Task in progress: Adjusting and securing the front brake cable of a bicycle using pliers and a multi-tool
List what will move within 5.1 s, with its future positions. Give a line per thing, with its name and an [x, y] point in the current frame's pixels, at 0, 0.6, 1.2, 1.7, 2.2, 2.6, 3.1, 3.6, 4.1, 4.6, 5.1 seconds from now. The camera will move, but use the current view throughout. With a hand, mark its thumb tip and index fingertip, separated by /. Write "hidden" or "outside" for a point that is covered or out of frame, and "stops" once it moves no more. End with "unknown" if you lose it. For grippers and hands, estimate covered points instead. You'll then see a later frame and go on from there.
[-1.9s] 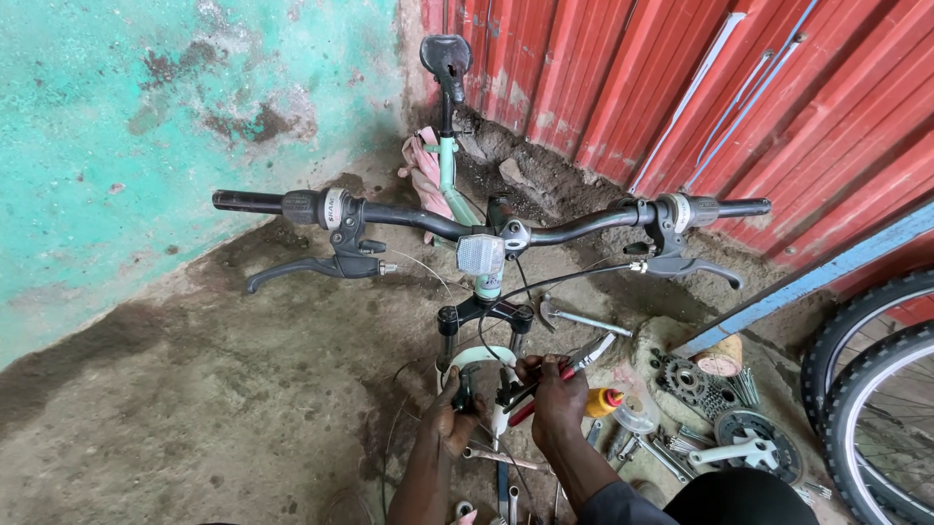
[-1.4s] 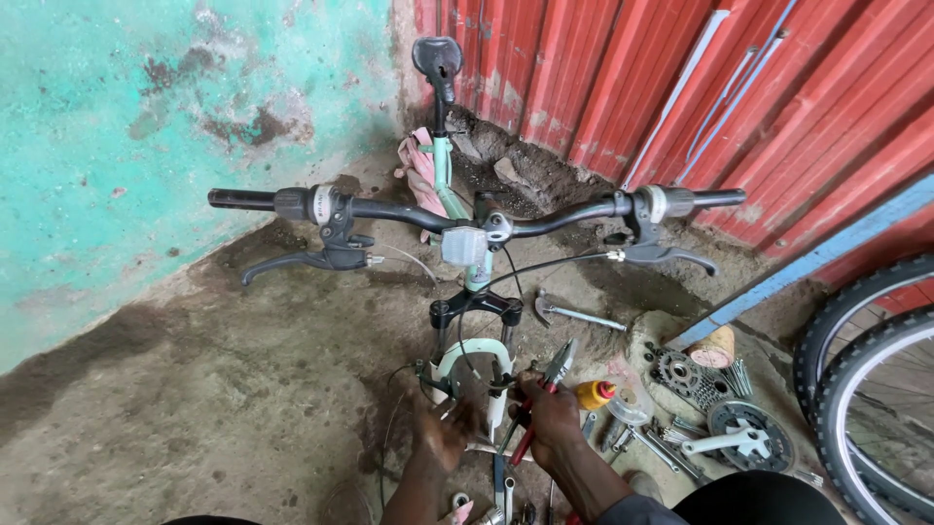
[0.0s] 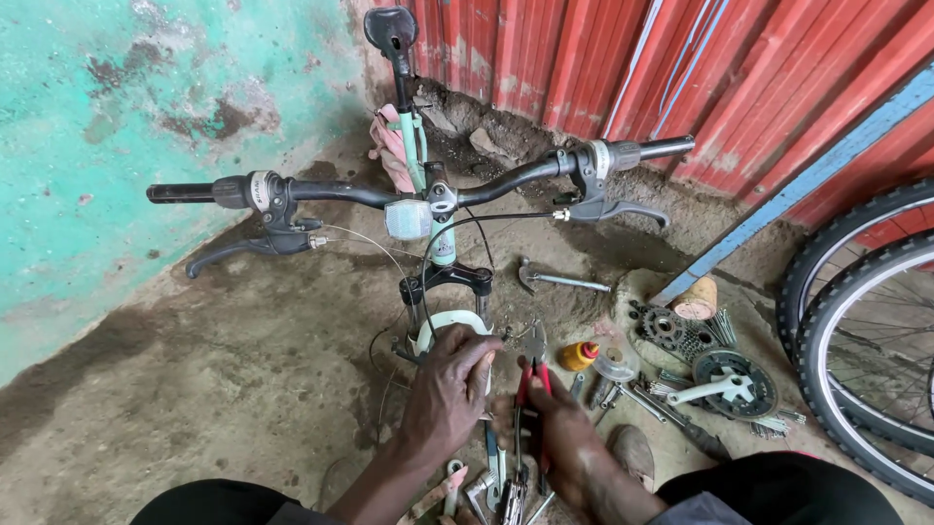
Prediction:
red-handled pliers: [534, 379] [507, 389] [509, 370] [505, 369] [503, 371] [498, 372] [511, 373] stops
left hand: [487, 360]/[497, 350] [468, 338]/[468, 336] [475, 351]/[478, 343] [473, 355]/[475, 346] [472, 347]/[467, 338] [504, 346]/[466, 328] [507, 340]/[474, 332] [515, 340]/[472, 341] [504, 351]/[473, 321] [497, 348]/[470, 337] [455, 337]/[453, 333]
right hand: [537, 382]/[518, 365] [503, 426]/[501, 399] [502, 407]/[495, 380] [499, 402]/[497, 383] [502, 399]/[499, 387] [496, 398]/[500, 394] [510, 391]/[515, 393] [513, 387]/[518, 391] [512, 373]/[520, 388] [509, 374]/[523, 388] [504, 378]/[520, 396]

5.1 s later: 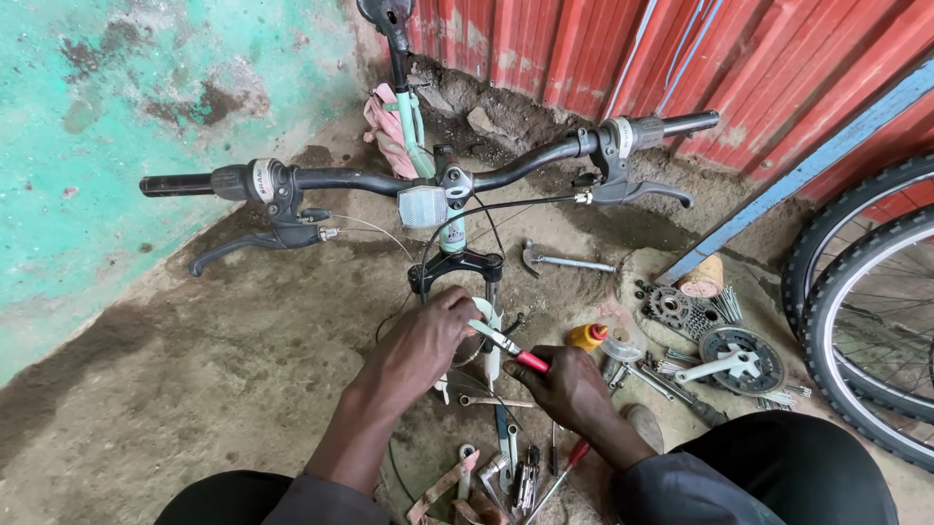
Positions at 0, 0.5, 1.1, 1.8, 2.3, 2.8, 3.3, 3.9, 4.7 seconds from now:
red-handled pliers: [521, 354] [529, 352] [533, 368] [580, 325] [603, 358] [563, 395] [540, 411] [554, 403] [552, 399]
black brake cable housing: [441, 227] [442, 223] [457, 235] [485, 251] [488, 248] [463, 233] stops
left hand: [462, 327]/[461, 323] [472, 331]/[468, 328] [500, 350]/[478, 358] [441, 333]/[431, 350] [460, 332]/[465, 336] [421, 323]/[447, 346] [423, 322]/[450, 352] [429, 319]/[452, 350] [415, 313]/[447, 345]
right hand: [514, 366]/[530, 384] [525, 373]/[537, 377] [533, 379]/[537, 382] [552, 334]/[537, 329] [576, 332]/[566, 351] [521, 409]/[509, 383] [498, 420]/[501, 409] [518, 382]/[516, 402] [509, 403]/[504, 392]

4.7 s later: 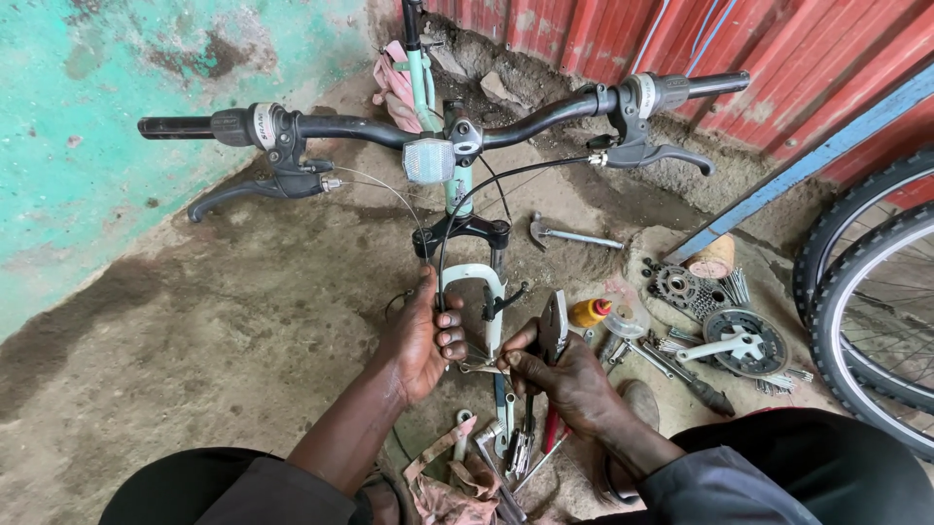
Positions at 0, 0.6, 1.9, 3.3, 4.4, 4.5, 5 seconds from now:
red-handled pliers: [556, 365] [558, 357] [525, 415] stops
black brake cable housing: [471, 191] [470, 193] [486, 211] [471, 185] [494, 205] [505, 204] [506, 203]
thin steel brake cable: [493, 363] [489, 363] [474, 366] [480, 394] hidden hidden hidden
left hand: [421, 271]/[453, 305] [432, 284]/[453, 305] [455, 312]/[473, 313] [436, 267]/[449, 278] [456, 258]/[471, 239] [465, 250]/[475, 224] [488, 228]/[495, 217]
right hand: [512, 365]/[509, 354] [515, 361]/[510, 319] [549, 320]/[550, 324] [578, 322]/[547, 342] [553, 370]/[545, 373] [548, 370]/[542, 365] [584, 298]/[581, 297]

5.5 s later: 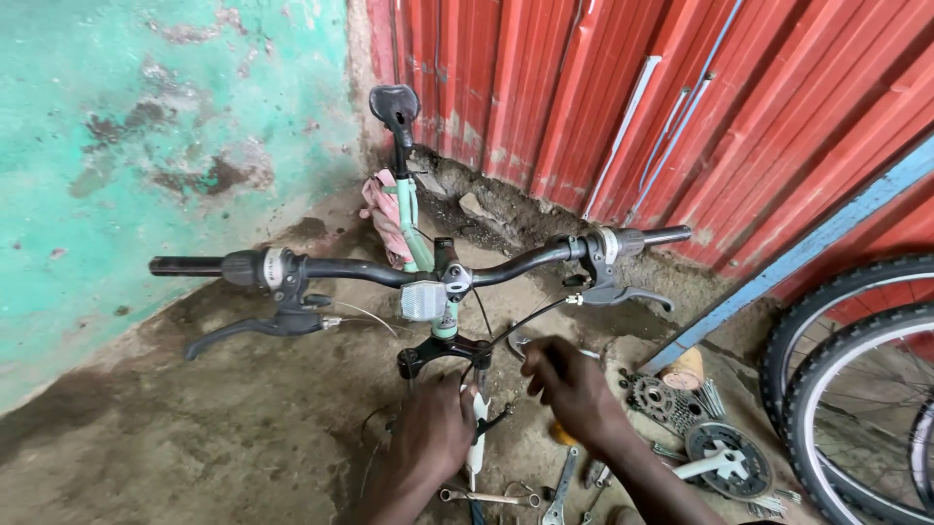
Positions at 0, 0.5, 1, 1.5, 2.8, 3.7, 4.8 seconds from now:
black brake cable housing: [489, 344] [475, 351] [464, 327] [461, 345] [173, 468] [290, 381] hidden
left hand: [466, 394]/[461, 405] [442, 382]/[454, 354] [446, 354]/[447, 343] [426, 371]/[421, 373] [110, 447]/[130, 435] [320, 408]/[343, 373] [508, 504]/[502, 513]
right hand: [531, 357]/[527, 355] [482, 383]/[474, 360] [498, 368]/[485, 389] [549, 339]/[580, 341] [561, 316]/[564, 294] [512, 454]/[510, 422] [608, 319]/[614, 310]

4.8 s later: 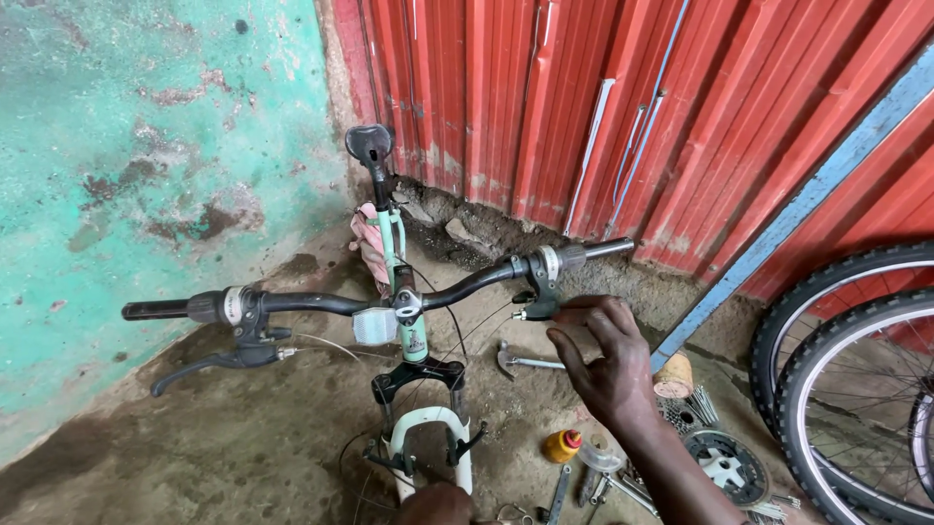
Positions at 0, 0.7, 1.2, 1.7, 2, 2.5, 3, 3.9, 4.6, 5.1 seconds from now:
thin steel brake cable: [470, 334] [484, 321] [488, 303] [482, 298] [483, 296] [483, 286] [470, 305] [470, 344] [461, 344] [459, 343]
left hand: outside [501, 331]/[502, 317] [505, 317]/[507, 321] [504, 316]/[504, 328] [510, 318]/[510, 318] [500, 320]/[504, 303] [501, 327]/[505, 320] [437, 363]/[464, 376] [388, 390]/[400, 391] [382, 380]/[397, 362]
right hand: [548, 335]/[553, 326] [522, 333]/[520, 315] [520, 330]/[523, 318] [517, 332]/[524, 320] [516, 332]/[523, 319] [517, 331]/[524, 319] [516, 330]/[525, 317] [548, 347]/[560, 271] [581, 320]/[581, 247] [593, 291]/[589, 253]

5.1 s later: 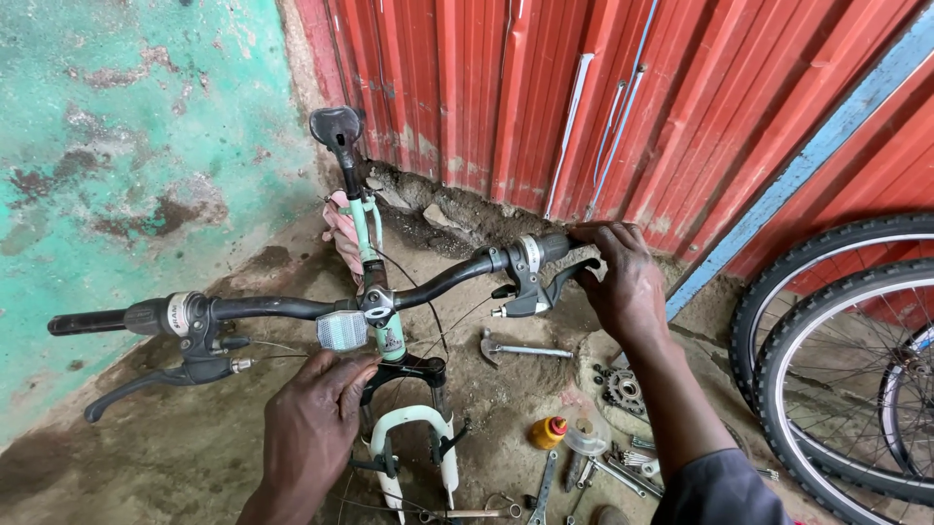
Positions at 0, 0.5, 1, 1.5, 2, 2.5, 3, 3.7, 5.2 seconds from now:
thin steel brake cable: [438, 337] [430, 341] [424, 373] [336, 418] [338, 405] [335, 402] [349, 394] [388, 421] [343, 380]
left hand: [356, 380]/[371, 359] [335, 391]/[357, 369] [395, 494]/[393, 509] [377, 471]/[394, 484] [381, 470]/[402, 476] [383, 471]/[406, 474] [378, 454]/[398, 469] [410, 463]/[395, 504] [447, 486]/[449, 492]
right hand: [579, 276]/[574, 236] [553, 330]/[565, 235] [496, 430]/[498, 422] outside outside [516, 515]/[529, 521] outside/[500, 516] [467, 480]/[470, 491] [477, 465]/[479, 467]

